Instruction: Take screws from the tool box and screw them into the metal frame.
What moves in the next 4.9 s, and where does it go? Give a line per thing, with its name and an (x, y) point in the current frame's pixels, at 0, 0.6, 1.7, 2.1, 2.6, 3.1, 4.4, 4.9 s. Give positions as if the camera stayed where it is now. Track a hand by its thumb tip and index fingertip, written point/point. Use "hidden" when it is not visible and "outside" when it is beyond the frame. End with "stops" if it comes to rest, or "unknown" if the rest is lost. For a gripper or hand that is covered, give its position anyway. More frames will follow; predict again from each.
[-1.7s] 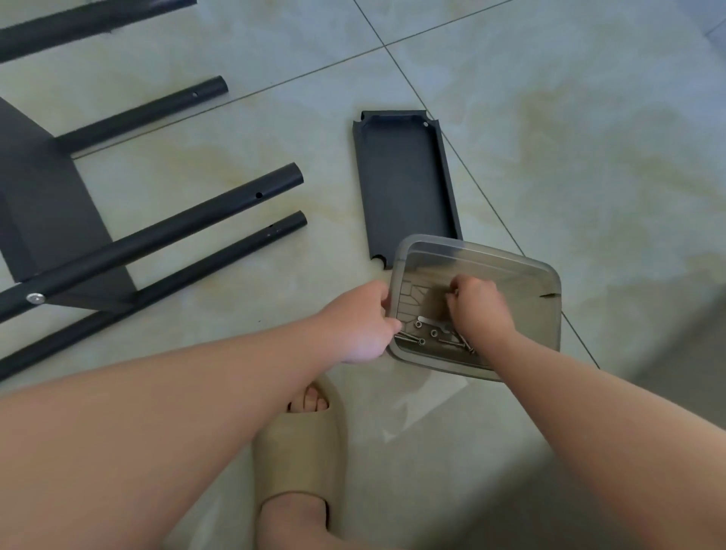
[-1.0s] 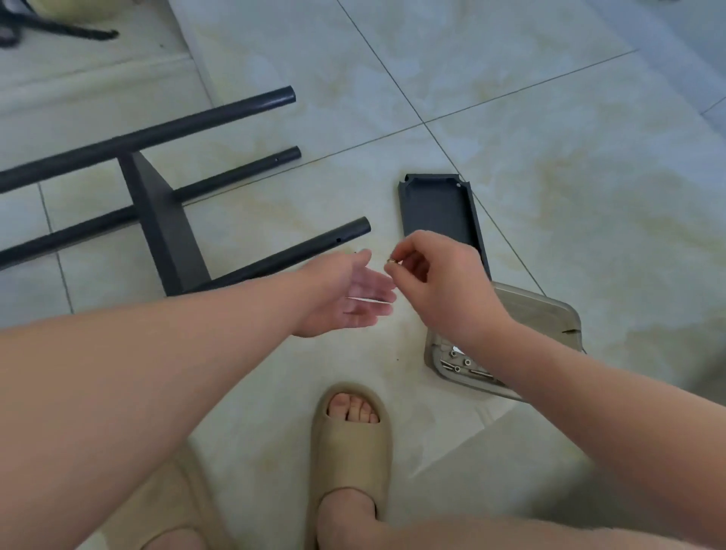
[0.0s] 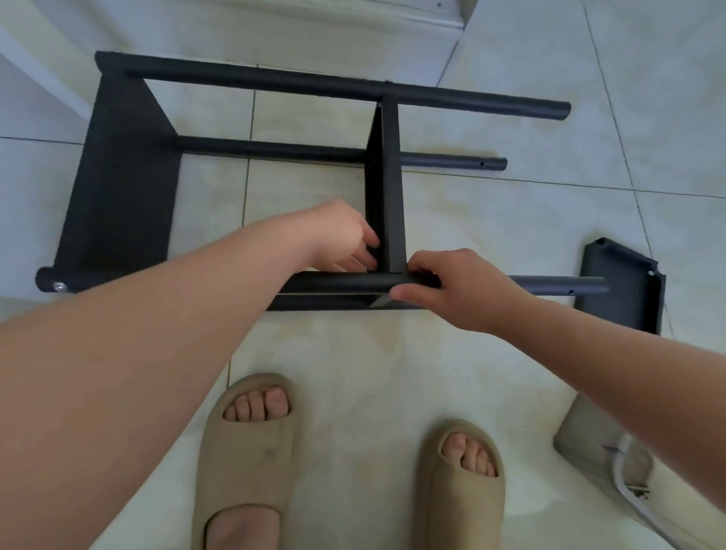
black metal rack frame: (386, 193) (388, 213) (393, 224) stops
left hand: (357, 238)/(377, 247) (367, 280)/(387, 295) (378, 300)/(388, 317) (372, 316)/(385, 319) (379, 314)/(380, 321) (378, 313)/(385, 321) (380, 316)/(388, 320) (377, 318)/(392, 322)
right hand: (392, 290)/(418, 290) (386, 320)/(407, 271) (385, 335)/(388, 252) stops

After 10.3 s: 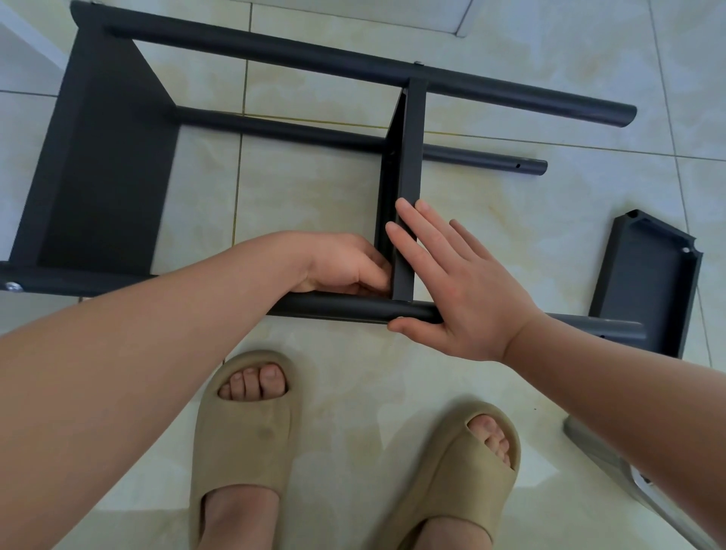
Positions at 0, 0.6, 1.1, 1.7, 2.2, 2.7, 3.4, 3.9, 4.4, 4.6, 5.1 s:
left hand: (381, 294)/(386, 302) (379, 295)/(394, 302) (383, 295)/(394, 300) (383, 294)/(389, 301) (391, 294)/(398, 303) (389, 293)/(388, 301) (381, 296)/(398, 293) (379, 294)/(385, 296) (383, 293)/(397, 293) (389, 294)/(399, 307) (381, 295)/(395, 298)

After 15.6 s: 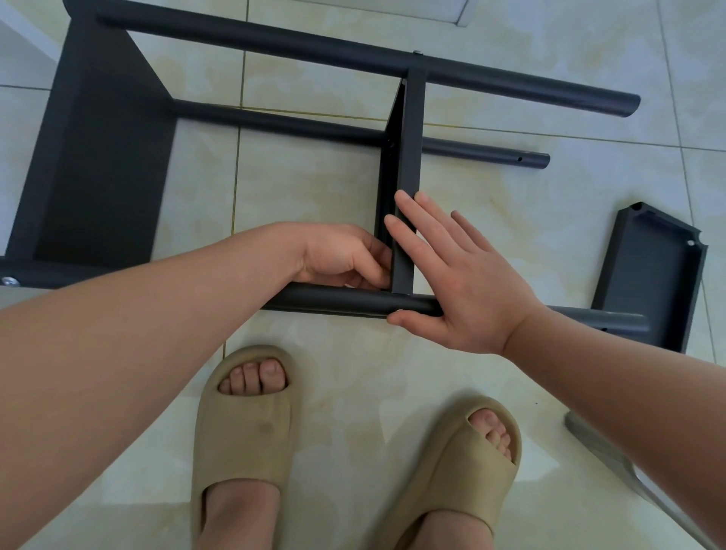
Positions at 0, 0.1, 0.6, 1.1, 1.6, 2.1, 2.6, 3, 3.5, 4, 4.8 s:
black metal rack frame: (402, 181) (402, 181) (402, 182) (401, 180) (398, 185) (422, 212) (424, 167) (414, 148) (403, 183) stops
left hand: (377, 291)/(395, 289) (379, 289)/(394, 289) (380, 289)/(394, 291) (373, 288)/(397, 282) (380, 312)/(330, 319) (380, 182)/(372, 171) (342, 31)/(385, 11) outside (568, 93)/outside outside (641, 454)/(643, 433)
right hand: (386, 308)/(395, 216) (386, 308)/(394, 216) (388, 308)/(395, 216) (387, 309)/(394, 217) (389, 316)/(399, 207) (542, 251)/(571, 110) (524, 130)/outside (493, 20)/outside (685, 206)/(717, 88) outside (617, 458)/(609, 445)

